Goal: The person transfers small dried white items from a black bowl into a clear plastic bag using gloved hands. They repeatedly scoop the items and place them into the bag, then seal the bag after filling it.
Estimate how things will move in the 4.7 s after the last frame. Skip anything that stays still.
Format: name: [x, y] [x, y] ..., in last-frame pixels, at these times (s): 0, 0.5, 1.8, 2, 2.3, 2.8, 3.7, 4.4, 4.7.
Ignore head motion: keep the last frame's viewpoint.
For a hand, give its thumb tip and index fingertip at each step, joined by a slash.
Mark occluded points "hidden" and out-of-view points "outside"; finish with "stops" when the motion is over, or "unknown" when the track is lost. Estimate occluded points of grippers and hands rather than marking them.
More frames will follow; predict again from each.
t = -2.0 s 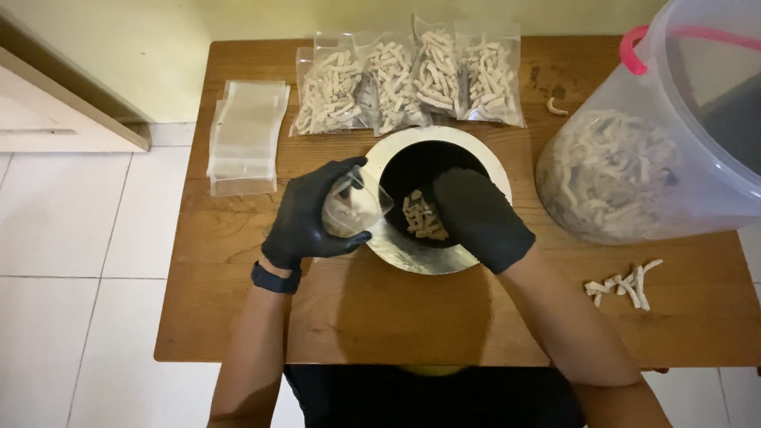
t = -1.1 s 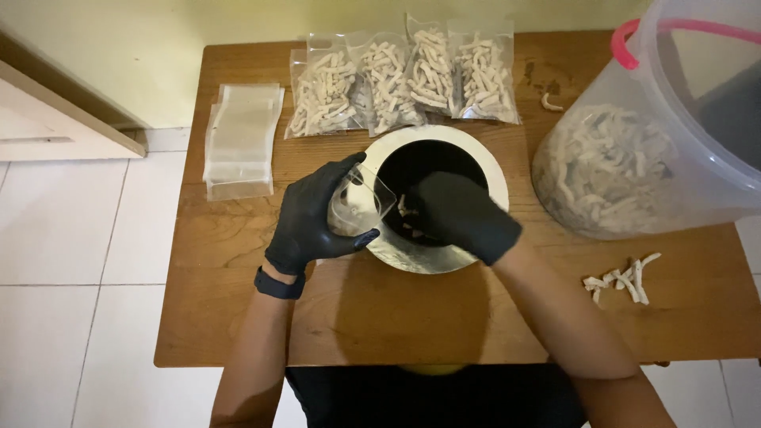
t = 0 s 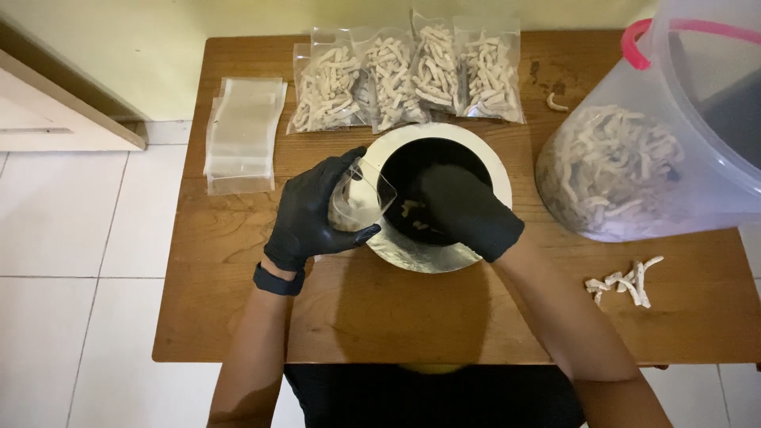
right hand: [418, 203]/[417, 187] [392, 187]/[399, 161] [421, 208]/[419, 177] [414, 211]/[413, 185] [418, 223]/[422, 195] [414, 201]/[421, 190] [415, 208]/[419, 198] [372, 201]/[372, 171] [429, 188]/[424, 169]

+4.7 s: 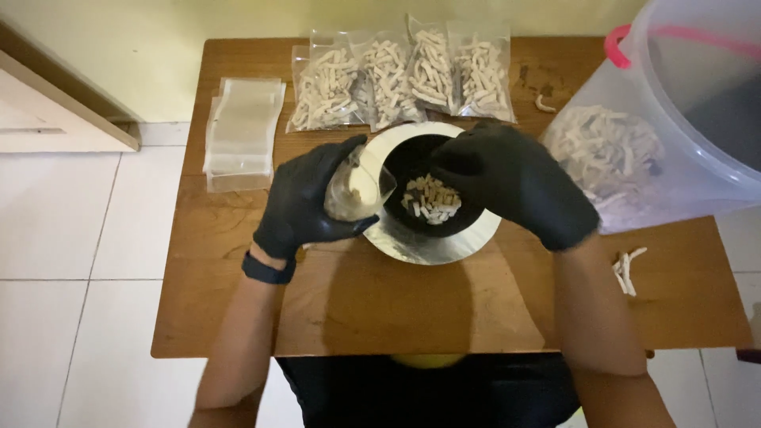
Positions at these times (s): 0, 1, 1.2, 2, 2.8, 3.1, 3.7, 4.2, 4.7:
clear plastic bag, partly filled: [356, 188] [342, 171] [342, 175] [362, 174] stops
left hand: [379, 222]/[364, 141] [354, 193]/[350, 133] [359, 195]/[353, 133] [388, 201]/[372, 127] [390, 211]/[370, 135] [390, 209]/[368, 135] [385, 212]/[369, 137] [384, 204]/[369, 136] [387, 211]/[370, 137]
right hand: [431, 177]/[425, 160] [387, 157]/[396, 141] [363, 181]/[361, 149] [419, 198]/[426, 155] [411, 204]/[410, 174] [422, 194]/[422, 166] [415, 187]/[415, 167] [414, 162]/[405, 158] [398, 183]/[403, 167]

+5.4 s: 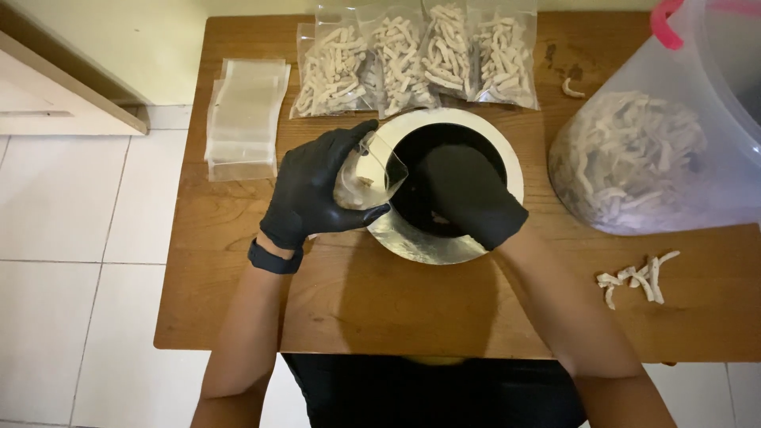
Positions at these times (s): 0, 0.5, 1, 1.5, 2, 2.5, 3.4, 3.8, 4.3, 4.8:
right hand: [414, 163]/[423, 134] [389, 194]/[384, 151] [432, 181]/[440, 166] [397, 161]/[409, 127] [459, 167]/[466, 166] [433, 173]/[431, 153] [427, 191]/[445, 177] [379, 185]/[385, 150] [432, 184]/[424, 147] [416, 168]/[415, 138]

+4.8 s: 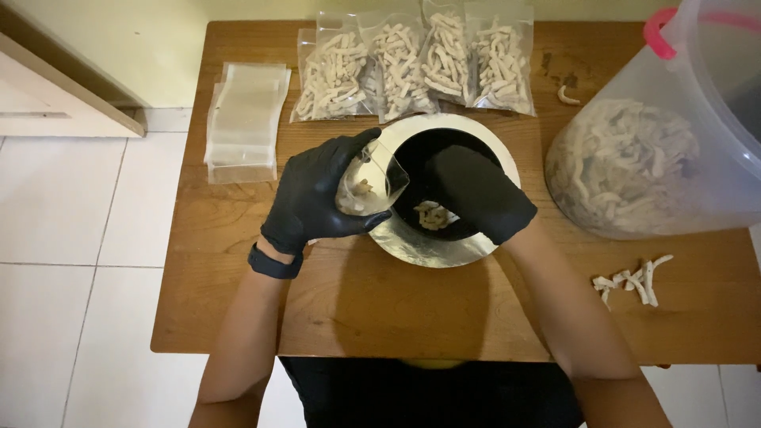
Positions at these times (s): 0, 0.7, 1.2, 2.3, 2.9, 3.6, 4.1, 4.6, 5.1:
right hand: [416, 171]/[415, 142] [402, 174]/[415, 152] [423, 185]/[438, 171] [425, 202]/[448, 176] [427, 190]/[442, 166] [420, 210]/[441, 171] [435, 209]/[452, 179] [420, 194]/[438, 162] [405, 179]/[400, 150]

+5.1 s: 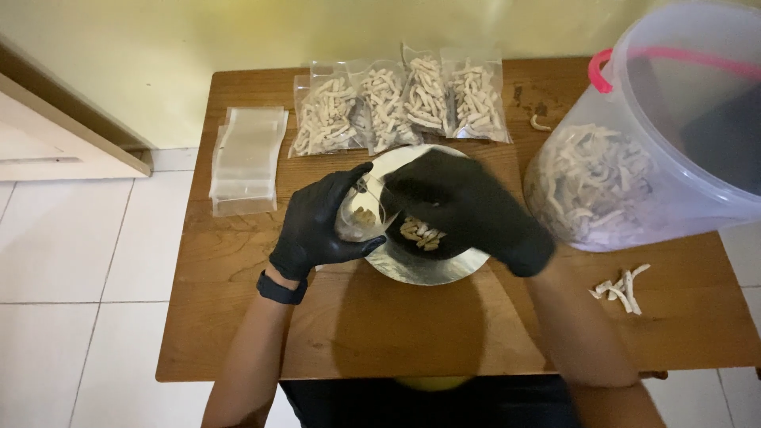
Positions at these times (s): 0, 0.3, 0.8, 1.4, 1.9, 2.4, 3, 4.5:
clear plastic bag, partly filled: [363, 212] [364, 211] [364, 211] [363, 209] [363, 210] [362, 209] [363, 209] [343, 213]
right hand: [390, 205]/[385, 181] [428, 237]/[431, 197] [414, 209]/[419, 174] [418, 218]/[419, 185] [400, 200]/[408, 175] [415, 222]/[414, 202] [403, 200]/[402, 183] [358, 255]/[356, 245]

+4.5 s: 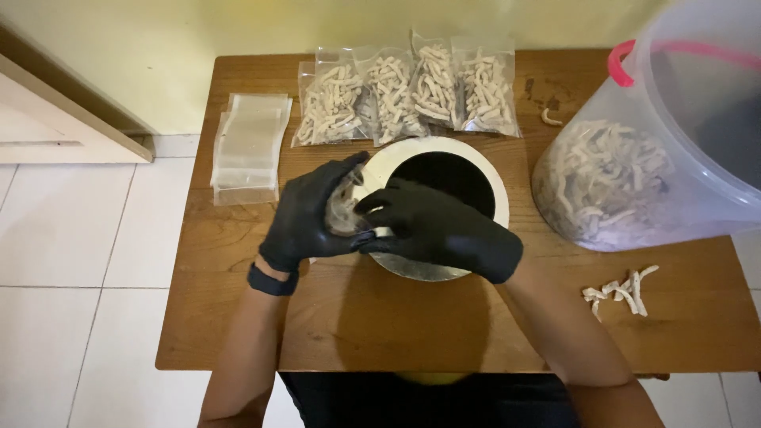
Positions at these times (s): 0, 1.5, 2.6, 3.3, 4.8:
left hand: [381, 240]/[368, 161] [359, 223]/[342, 155] [374, 246]/[369, 163] [374, 246]/[369, 169] [372, 242]/[364, 166]
right hand: [361, 250]/[359, 240] [434, 212]/[433, 184] [399, 204]/[404, 178] [426, 212]/[436, 180] [414, 229]/[423, 218]

